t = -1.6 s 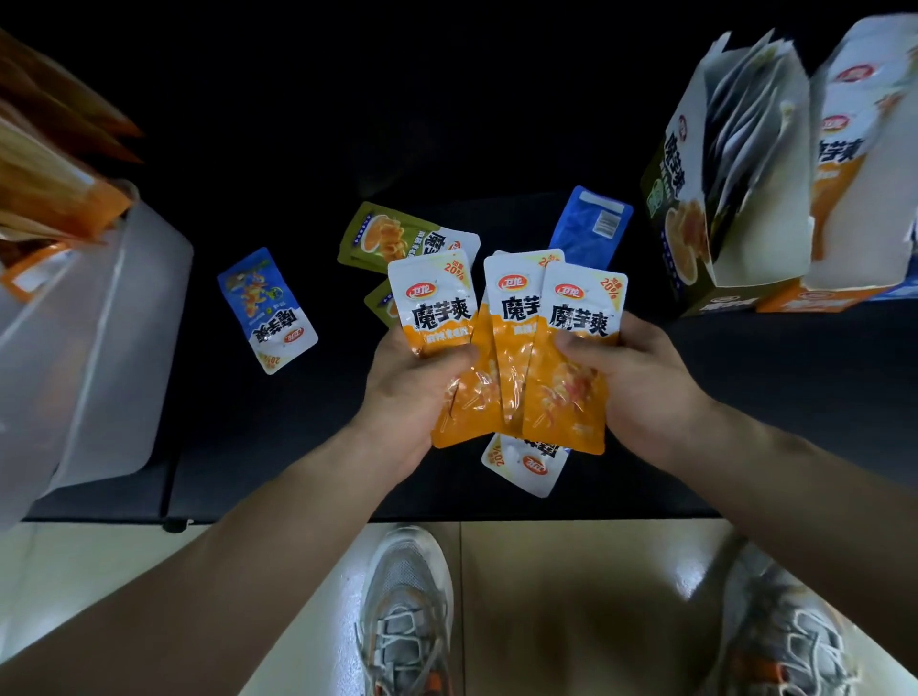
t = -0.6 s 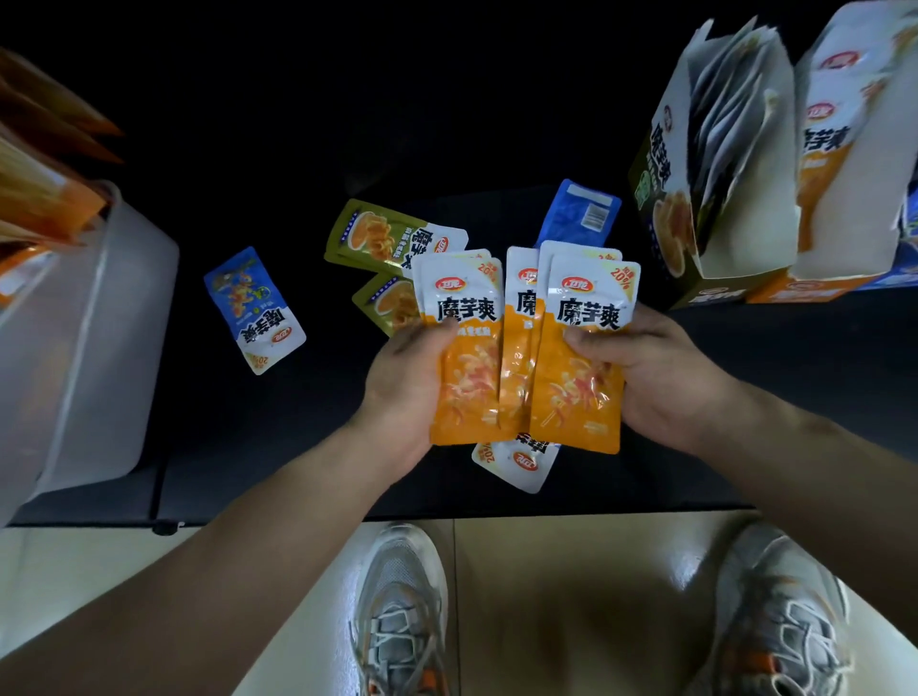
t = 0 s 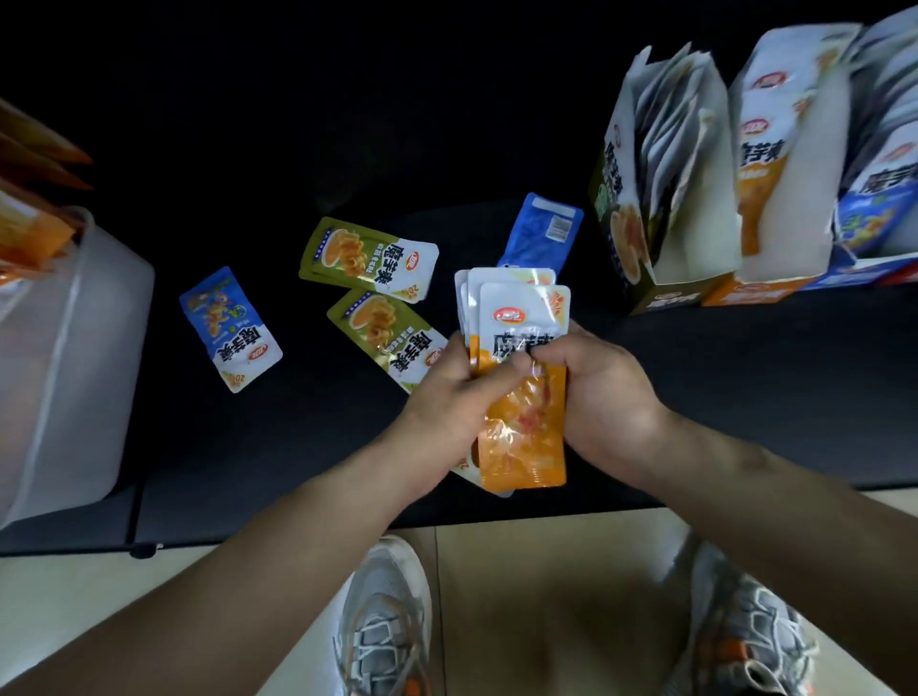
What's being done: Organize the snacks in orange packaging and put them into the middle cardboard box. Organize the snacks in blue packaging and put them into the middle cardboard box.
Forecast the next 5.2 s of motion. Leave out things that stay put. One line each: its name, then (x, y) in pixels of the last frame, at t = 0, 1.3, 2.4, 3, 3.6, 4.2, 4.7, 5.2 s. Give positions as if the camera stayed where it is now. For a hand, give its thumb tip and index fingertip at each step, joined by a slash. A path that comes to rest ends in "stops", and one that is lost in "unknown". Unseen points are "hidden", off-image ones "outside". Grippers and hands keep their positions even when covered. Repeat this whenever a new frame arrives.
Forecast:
bunch of orange snack packets: (519, 380) (791, 182) (766, 186) stops
blue snack packet: (470, 468) (470, 468) (470, 468) (473, 394) (458, 352) (426, 379) (435, 404) (440, 415)
blue snack packet: (539, 241) (539, 241) (539, 241) (539, 241) (539, 241) (541, 349) (487, 396) (484, 390)
left hand: (531, 359)/(521, 332) (815, 139)/(785, 75) (525, 435)/(464, 361) (447, 413)/(459, 373) (464, 350)/(459, 328) (430, 365)/(429, 355) (433, 358)/(449, 364) (466, 423)/(474, 379)
right hand: (525, 355)/(500, 321) (865, 297)/(846, 281) (550, 356)/(533, 357) (533, 362)/(527, 352) (483, 349)/(485, 366) (525, 401)/(570, 320) (536, 375)/(495, 370) (501, 380)/(517, 332)

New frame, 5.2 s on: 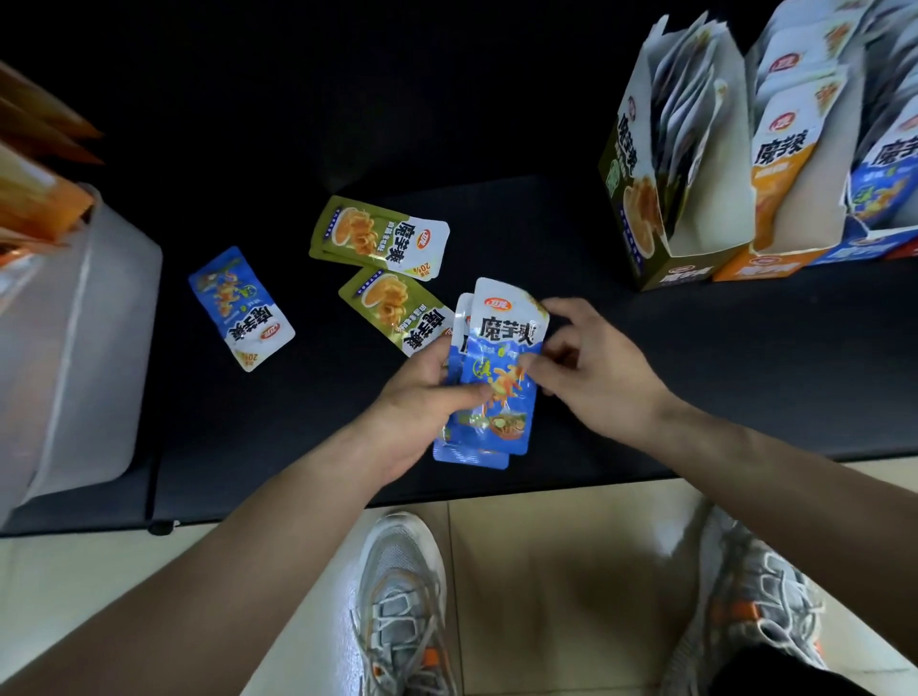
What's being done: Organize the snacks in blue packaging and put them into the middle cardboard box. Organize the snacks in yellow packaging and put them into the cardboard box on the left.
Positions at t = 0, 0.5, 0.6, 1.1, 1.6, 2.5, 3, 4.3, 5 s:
blue snack packet: (459, 390) (289, 361) (291, 376) (428, 463) (366, 424) (456, 405) (636, 282) hidden hidden
blue snack packet: (499, 367) (276, 335) (287, 351) (429, 446) (396, 396) (463, 394) (595, 283) hidden hidden
blue snack packet: (241, 309) (241, 309) (215, 281) (443, 394) (490, 359) (485, 376) (725, 265) outside (891, 189)
yellow-green snack packet: (399, 311) (399, 311) (399, 311) (399, 311) (399, 311) (399, 311) hidden hidden (433, 333)
left hand: (486, 398)/(491, 356) (269, 328)/(252, 325) (277, 338)/(259, 334) (417, 458)/(426, 407) (402, 391)/(387, 369) (490, 380)/(491, 355) (717, 275)/(722, 249) outside (370, 363)/(375, 352)
right hand: (521, 354)/(535, 307) (475, 371)/(478, 354) (471, 371)/(473, 354) (466, 402)/(416, 348) (494, 360)/(511, 356) (516, 370)/(509, 365) (727, 326)/(715, 316) (824, 313)/(817, 316) (455, 357)/(444, 291)

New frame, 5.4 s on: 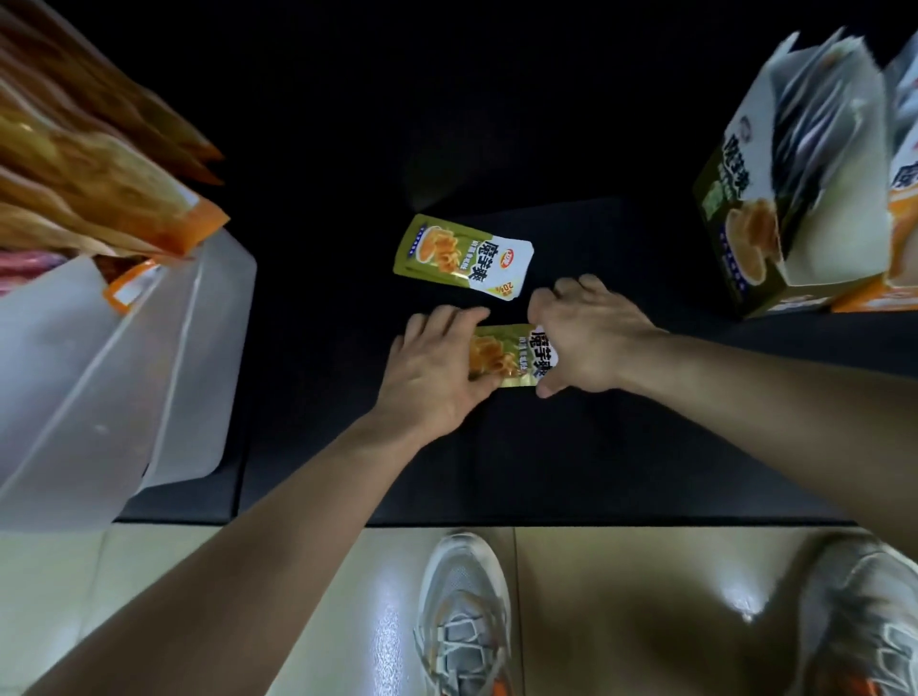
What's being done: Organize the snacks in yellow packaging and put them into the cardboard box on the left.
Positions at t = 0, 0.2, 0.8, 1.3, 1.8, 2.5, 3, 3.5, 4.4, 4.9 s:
yellow-green snack packet: (505, 354) (510, 382) (387, 339) (429, 339) (473, 364) (371, 331) (375, 316) (369, 314) (494, 306) (485, 312)
yellow-green snack packet: (463, 257) (463, 257) (518, 361) (592, 406) (506, 377) (404, 322) (407, 315) (403, 316) (522, 318) (513, 322)
yellow-green snack packet: hidden hidden (470, 264) (470, 264) (470, 264) (543, 370) (617, 393) (522, 321) (555, 394) (564, 373)
yellow-green snack packet: hidden hidden hidden hidden (512, 307) (512, 307) (512, 307) (513, 348) (540, 418) (542, 407)
left hand: (502, 376)/(481, 303) (501, 402)/(485, 369) (412, 354)/(396, 347) (435, 352)/(436, 339) (513, 396)/(499, 378) (414, 346)/(404, 336) (418, 342)/(408, 330) (419, 333)/(413, 324) (504, 352)/(504, 331) (534, 369)/(520, 356)
right hand: (537, 398)/(535, 316) (513, 376)/(510, 312) (513, 344)/(508, 277) (567, 406)/(571, 366) (481, 348)/(500, 288) (548, 367)/(561, 309) (600, 395)/(631, 363) (512, 363)/(555, 290) (586, 384)/(549, 350) (560, 344)/(583, 329)

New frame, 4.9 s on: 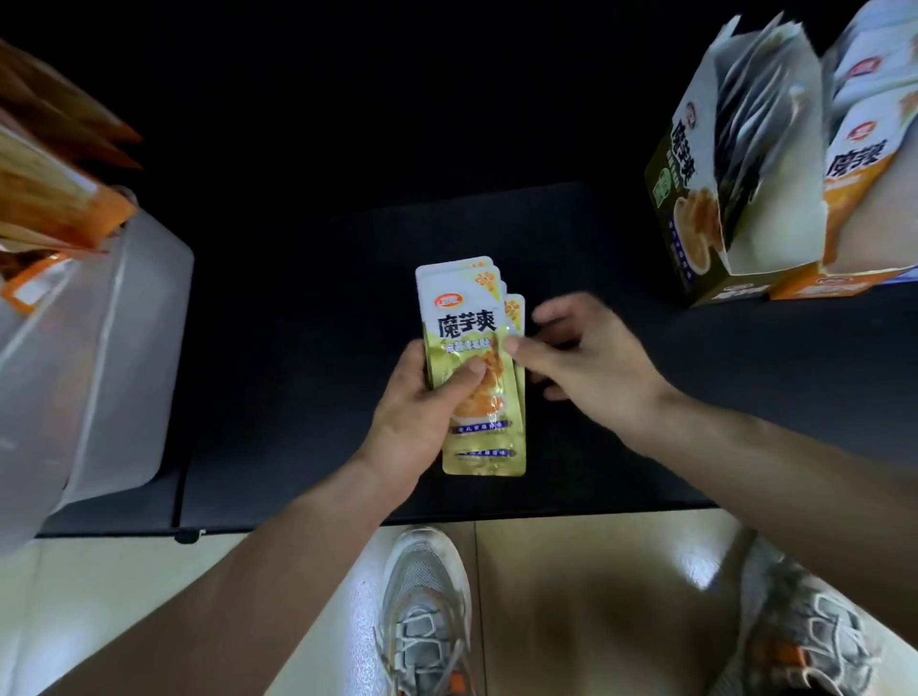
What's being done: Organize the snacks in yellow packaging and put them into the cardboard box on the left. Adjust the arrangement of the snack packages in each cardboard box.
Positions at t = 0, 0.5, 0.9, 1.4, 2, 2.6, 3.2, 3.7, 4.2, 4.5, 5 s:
yellow-green snack packet: (422, 306) (413, 312) (406, 317) (416, 329) hidden hidden hidden hidden hidden hidden hidden
yellow-green snack packet: (461, 314) (452, 318) (446, 322) (455, 339) hidden hidden hidden hidden hidden hidden hidden
yellow-green snack packet: (507, 367) (516, 346) (523, 329) (544, 319) (518, 356) (828, 183) (806, 180) (686, 345) stops
yellow-green snack packet: (485, 402) (487, 392) (488, 384) (498, 368) hidden hidden hidden hidden hidden hidden hidden
olive cardboard snack box: (736, 187) (736, 187) (736, 187) (736, 187) (736, 187) (736, 187) (736, 187) (738, 192) (714, 298) (720, 296) (736, 298)
left hand: (481, 362)/(468, 349) (483, 365)/(476, 342) (460, 353)/(457, 327) (478, 371)/(460, 318) (522, 369)/(509, 340) (791, 232)/(783, 171) (773, 196)/(719, 144) (657, 279)/(630, 269) (687, 384)/(667, 309) (672, 386)/(659, 324) (693, 356)/(654, 217)
right hand: (504, 337)/(530, 320) (486, 388)/(494, 360) (527, 359)/(527, 343) (541, 347)/(532, 335) (537, 365)/(531, 407) (778, 379)/(758, 374) (815, 354)/(797, 343) (760, 306)/(760, 225) (776, 378)/(749, 364) (699, 371)/(749, 164) (790, 285)/(797, 162)

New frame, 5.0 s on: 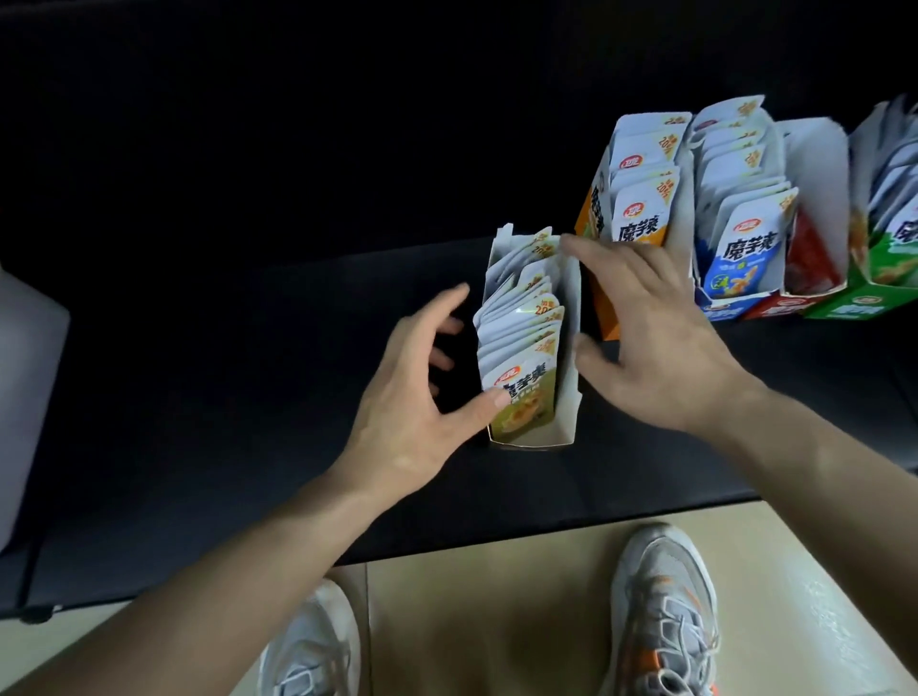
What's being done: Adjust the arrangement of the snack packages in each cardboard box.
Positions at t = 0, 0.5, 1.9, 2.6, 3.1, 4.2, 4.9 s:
yellow-green snack packet: (522, 387) (538, 395) (526, 367) (545, 363) (546, 346) stops
olive cardboard snack box: (531, 347) (539, 349) (539, 355) (548, 352) (549, 347) (553, 352) (562, 352)
left hand: (507, 396)/(460, 283) (525, 372)/(509, 299) (521, 414)/(495, 328) (532, 360)/(491, 251) (532, 318)/(492, 219) (530, 364)/(502, 268) (531, 385)/(514, 284)
right hand: (579, 334)/(571, 238) (569, 290)/(545, 273) (520, 351)/(520, 240) (554, 350)/(619, 232) (542, 339)/(603, 230) (545, 354)/(547, 236) (554, 354)/(555, 261)

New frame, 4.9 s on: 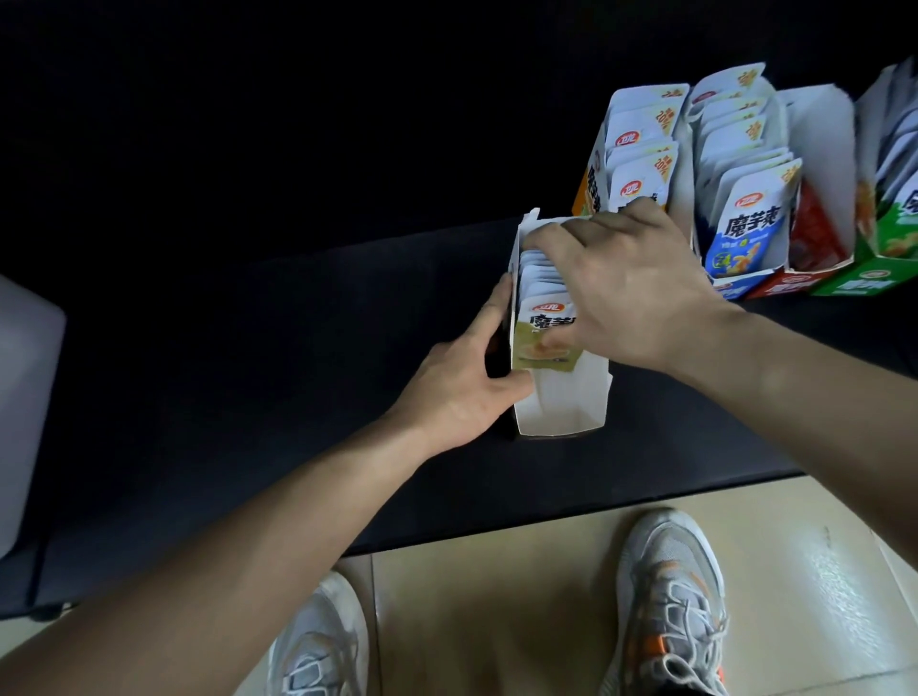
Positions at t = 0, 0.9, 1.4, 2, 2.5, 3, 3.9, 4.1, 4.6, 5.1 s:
bunch of orange snack packets: (638, 188) (638, 188) (638, 188) (638, 188) (638, 188) (656, 321) (635, 317) stops
yellow-green snack packet: (546, 330) (553, 334) (555, 231) stops
olive cardboard snack box: (559, 337) (557, 330) (555, 329) (527, 269) (539, 236) (538, 228) stops
orange cardboard snack box: (634, 194) (634, 194) (634, 194) (634, 194) (684, 237) (681, 310) (668, 314) stops
left hand: (528, 372)/(508, 269) (532, 335)/(508, 266) (528, 333)/(498, 275) (508, 244)/(505, 221) (547, 245)/(534, 215) (611, 339)/(587, 310) (614, 337)/(597, 307) stops
right hand: (552, 339)/(550, 244) (555, 284)/(577, 163) (593, 299)/(630, 213) (576, 254)/(561, 258) (640, 355)/(612, 334) (673, 261)/(683, 183) (641, 311)/(652, 241) (644, 301)/(651, 221) (639, 325)/(639, 255) (646, 319)/(642, 245)

